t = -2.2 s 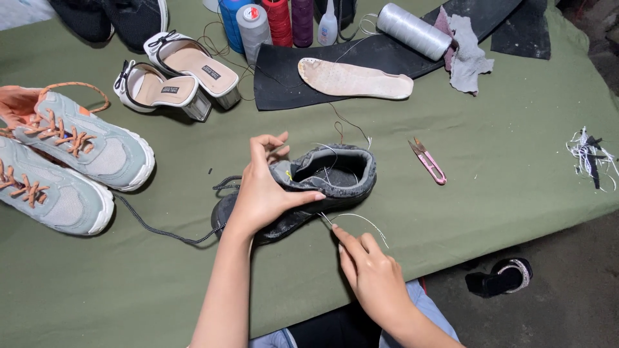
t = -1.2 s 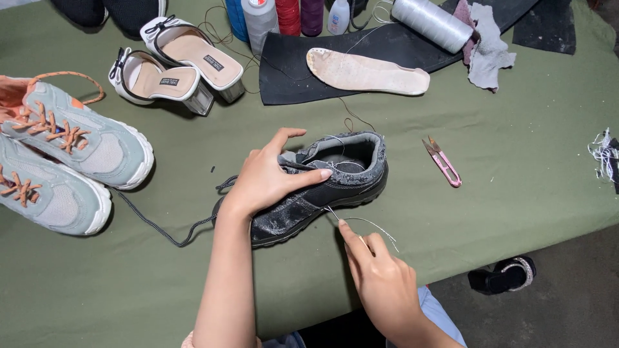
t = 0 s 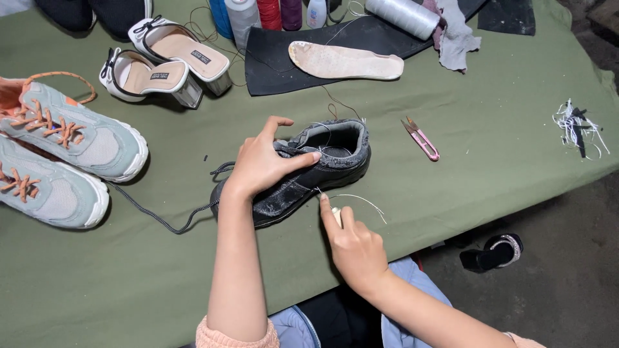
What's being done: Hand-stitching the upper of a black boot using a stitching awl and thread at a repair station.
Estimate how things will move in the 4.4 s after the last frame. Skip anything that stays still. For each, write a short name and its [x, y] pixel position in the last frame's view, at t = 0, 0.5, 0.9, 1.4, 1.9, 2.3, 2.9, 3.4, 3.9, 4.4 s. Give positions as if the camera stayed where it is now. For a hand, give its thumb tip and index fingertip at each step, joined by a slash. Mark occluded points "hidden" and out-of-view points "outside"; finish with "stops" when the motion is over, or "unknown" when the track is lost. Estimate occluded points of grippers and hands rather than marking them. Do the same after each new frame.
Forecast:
wooden-handled stitching awl: [334, 212] [339, 219] [336, 215] [339, 216] [333, 210] [327, 216] [329, 211] [332, 210] [330, 217] [343, 241]
left hand: [316, 156]/[291, 127] [314, 154]/[289, 122] [316, 157]/[292, 126] [315, 163]/[291, 130] [318, 168]/[293, 135] [317, 170]/[293, 135] [318, 171]/[293, 135] [319, 172]/[295, 138] [325, 177]/[299, 132] [313, 218]/[319, 216]
right hand: [344, 231]/[326, 201] [333, 225]/[331, 199] [337, 233]/[325, 196] [336, 207]/[323, 194] [340, 226]/[322, 196] [322, 221]/[318, 196] [327, 211]/[317, 197] [337, 225]/[322, 199] [325, 224]/[325, 202] [336, 234]/[339, 242]

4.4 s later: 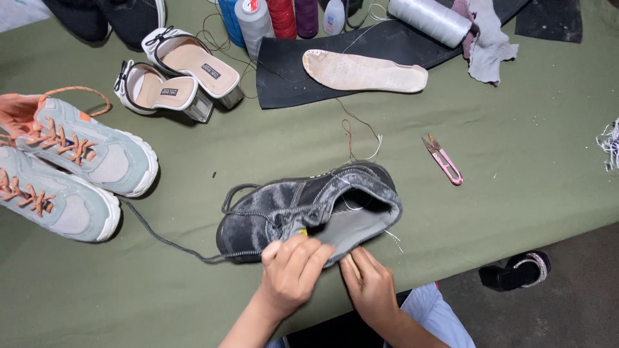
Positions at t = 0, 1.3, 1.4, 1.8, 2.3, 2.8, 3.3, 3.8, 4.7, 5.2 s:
black boot: [309, 213] [313, 216] [312, 219] [309, 217] [312, 219] [310, 236] [314, 236] [306, 215] [308, 193] [309, 192]
wooden-handled stitching awl: [353, 266] hidden hidden hidden [351, 273] [350, 273] [349, 272] [348, 272] [345, 246] [347, 246]
white stitching thread: [392, 237] [392, 237] [392, 237] [392, 237] [392, 237] [388, 239] [385, 241] [382, 243] [368, 239] [370, 241]
left hand: [319, 254]/[327, 249] [318, 238]/[305, 251] [291, 249]/[318, 227] [292, 251]/[326, 207] [292, 241]/[325, 211] [283, 261]/[294, 234] [316, 281]/[327, 247] [329, 247]/[348, 226] [341, 209]/[355, 197] [342, 206]/[356, 194]
right hand: [346, 259]/[348, 266] [347, 271]/[345, 273] [348, 274]/[350, 281] [347, 261]/[344, 263] [341, 272]/[347, 275] [331, 322]/[334, 305] [351, 320]/[352, 320] [345, 274]/[341, 257] [345, 244]/[335, 222] [346, 246]/[337, 224]

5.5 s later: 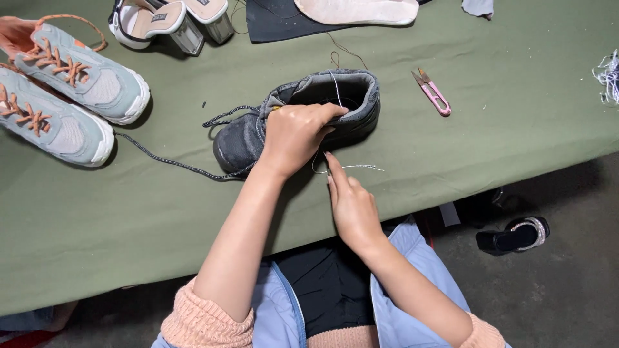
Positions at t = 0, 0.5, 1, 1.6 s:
wooden-handled stitching awl: [330, 174] [334, 174] [350, 193] [427, 157]
white stitching thread: [354, 166] [356, 165] [349, 161] [340, 165]
left hand: [329, 127]/[339, 112] [329, 128]/[341, 110] [330, 124]/[348, 94] [307, 175]/[305, 169]
right hand: [331, 178]/[326, 155] [335, 177]/[327, 156] [351, 201]/[349, 171] [374, 152]/[375, 139]

